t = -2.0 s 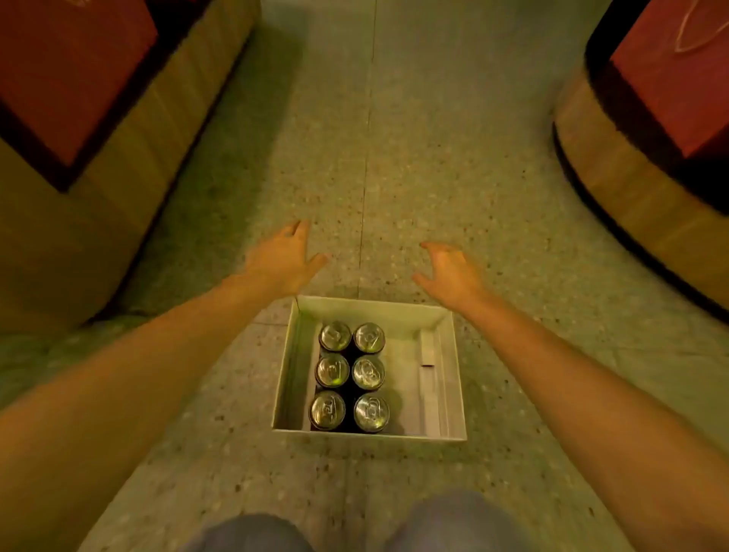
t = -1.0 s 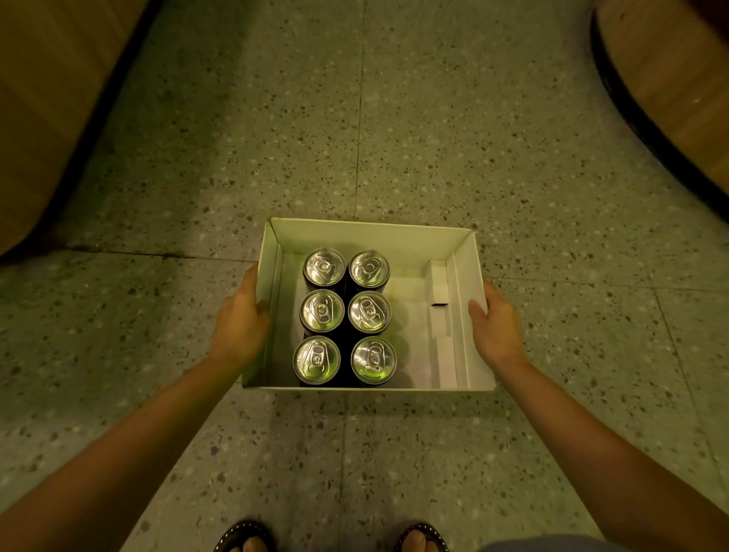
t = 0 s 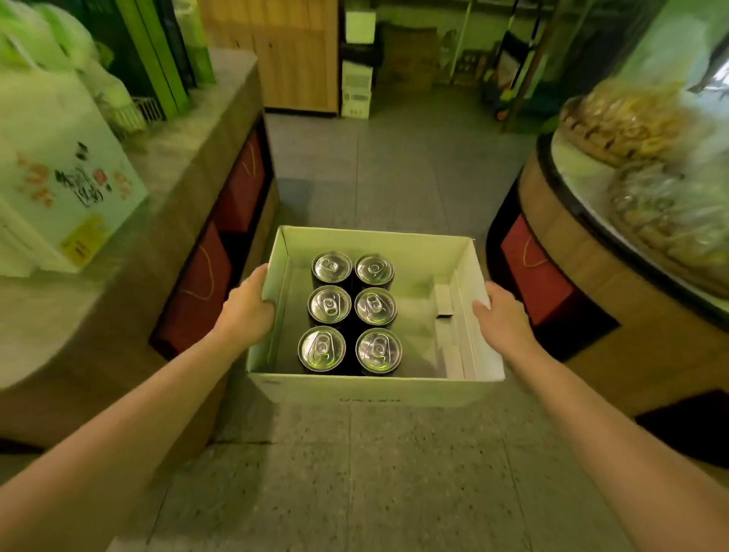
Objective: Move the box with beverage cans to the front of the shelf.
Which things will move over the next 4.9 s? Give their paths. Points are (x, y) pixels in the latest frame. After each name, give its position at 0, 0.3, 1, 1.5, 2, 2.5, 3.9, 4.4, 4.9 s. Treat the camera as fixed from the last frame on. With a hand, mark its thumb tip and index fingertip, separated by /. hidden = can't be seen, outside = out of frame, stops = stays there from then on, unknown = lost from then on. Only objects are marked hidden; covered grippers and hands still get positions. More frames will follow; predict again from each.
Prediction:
white cardboard box: (376, 315) (377, 219) (399, 35) (360, 1) outside outside outside (204, 13) (221, 81)
left hand: (265, 304)/(275, 264) (255, 188)/(267, 160) (315, 27)/(315, 17) outside outside outside outside (182, 21)/(185, 17) (202, 86)/(205, 82)
right hand: (479, 298)/(465, 286) (503, 189)/(492, 182) (466, 22)/(459, 30) outside/(404, 2) outside outside outside (229, 21)/(233, 22) (242, 86)/(247, 86)

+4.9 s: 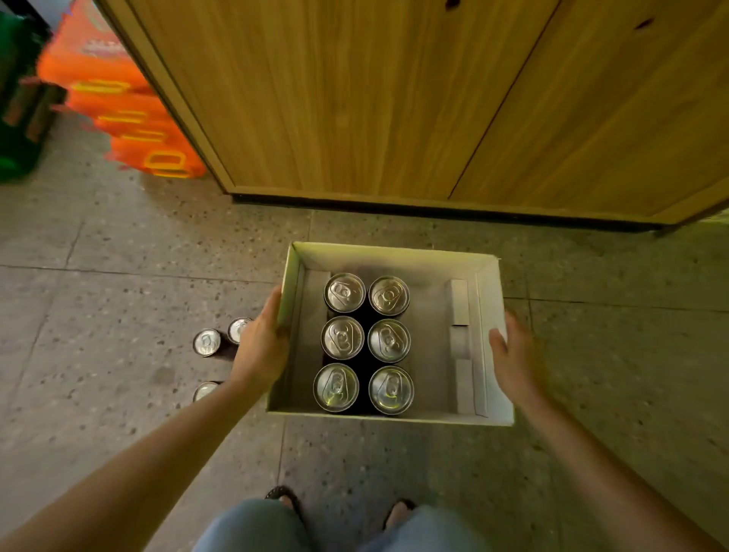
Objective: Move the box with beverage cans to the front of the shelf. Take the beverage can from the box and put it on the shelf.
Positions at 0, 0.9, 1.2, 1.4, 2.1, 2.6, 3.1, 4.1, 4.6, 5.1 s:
white cardboard box: (392, 335) (367, 364) stops
black Pepsi can: (345, 295) (345, 295) (345, 295) (345, 295) (334, 316) hidden hidden hidden hidden hidden
black Pepsi can: (388, 297) (388, 297) (388, 297) (388, 297) (369, 317) hidden hidden hidden hidden hidden
left hand: (282, 328)/(289, 283) (306, 357)/(294, 324) (338, 347)/(341, 325) (342, 341)/(344, 317) (350, 318)/(331, 284) unknown
right hand: (490, 327)/(500, 304) (430, 355)/(451, 336) (367, 352)/(365, 327) (358, 344)/(360, 318) (355, 320)/(382, 281) unknown

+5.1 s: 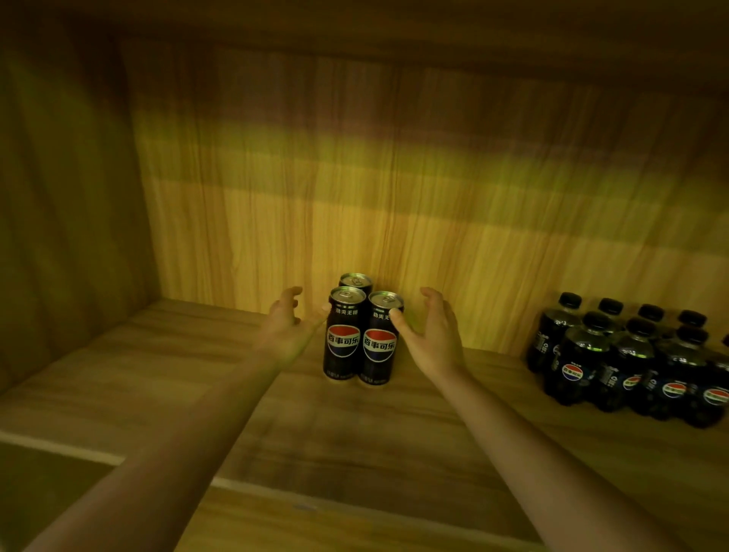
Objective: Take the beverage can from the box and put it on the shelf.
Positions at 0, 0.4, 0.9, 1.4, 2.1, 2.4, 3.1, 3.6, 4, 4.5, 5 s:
black Pepsi can: outside outside outside outside outside outside outside outside hidden hidden (264, 450)
black Pepsi can: outside outside outside outside outside outside outside outside hidden hidden (325, 476)
left hand: (331, 307)/(301, 285) (271, 422)/(256, 343) outside outside outside outside outside outside unknown
right hand: (388, 311)/(422, 285) (311, 397)/(343, 335) outside outside outside outside outside outside unknown

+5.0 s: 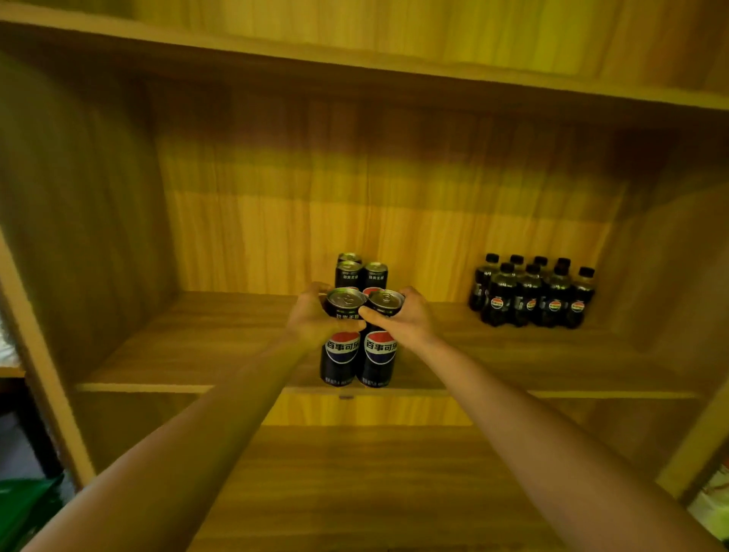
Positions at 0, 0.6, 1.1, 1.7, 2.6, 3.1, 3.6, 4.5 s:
black Pepsi can: (342, 337) (348, 307) (349, 306) (349, 287) stops
black Pepsi can: (379, 338) (378, 304) (379, 304) (379, 287) stops
left hand: (361, 326)/(336, 291) (363, 296)/(342, 275) (365, 296)/(337, 274) (306, 389)/(289, 341) outside outside outside outside
right hand: (360, 311)/(386, 295) (361, 287)/(376, 272) (361, 287)/(385, 273) (339, 366)/(351, 335) outside outside outside outside

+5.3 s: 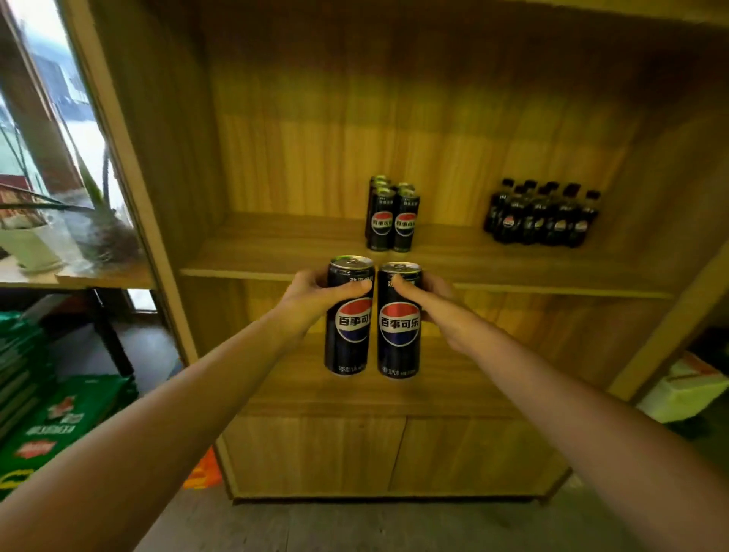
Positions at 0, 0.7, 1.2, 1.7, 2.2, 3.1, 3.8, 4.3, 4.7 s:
black Pepsi can: (349, 315) (382, 232) (382, 232) (382, 231) (380, 233) (390, 226) stops
black Pepsi can: (400, 320) (414, 237) (413, 231) (407, 233) (407, 234) (416, 229) stops
left hand: (369, 281)/(360, 269) (400, 214)/(392, 197) unknown
right hand: (387, 276)/(390, 270) (405, 212)/(415, 203) (408, 213)/(413, 205) (404, 215)/(415, 205) (405, 210)/(419, 201) (255, 289)/(273, 247) (200, 456)/(214, 401) outside/(238, 532) outside

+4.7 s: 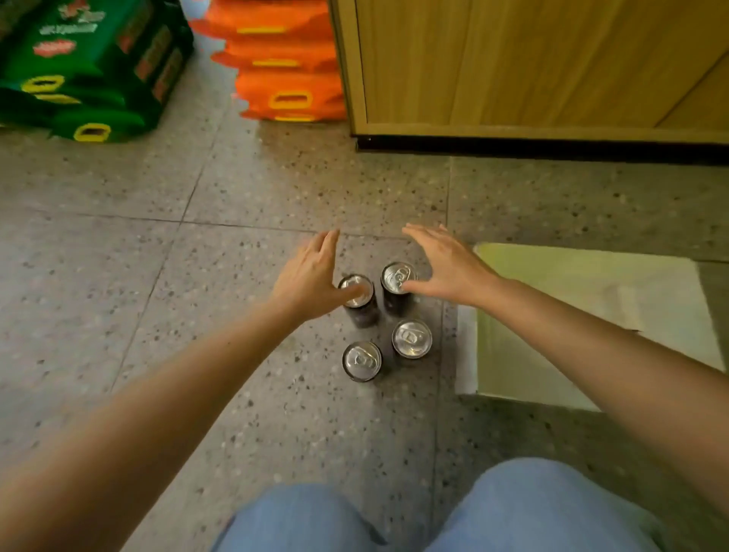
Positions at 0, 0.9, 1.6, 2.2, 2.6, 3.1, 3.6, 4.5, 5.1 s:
black Pepsi can: (359, 299) (354, 272) hidden hidden hidden hidden hidden hidden hidden
left hand: (368, 283)/(336, 221) (378, 277)/(359, 246) unknown
right hand: (399, 285)/(403, 222) (384, 283)/(395, 244) unknown

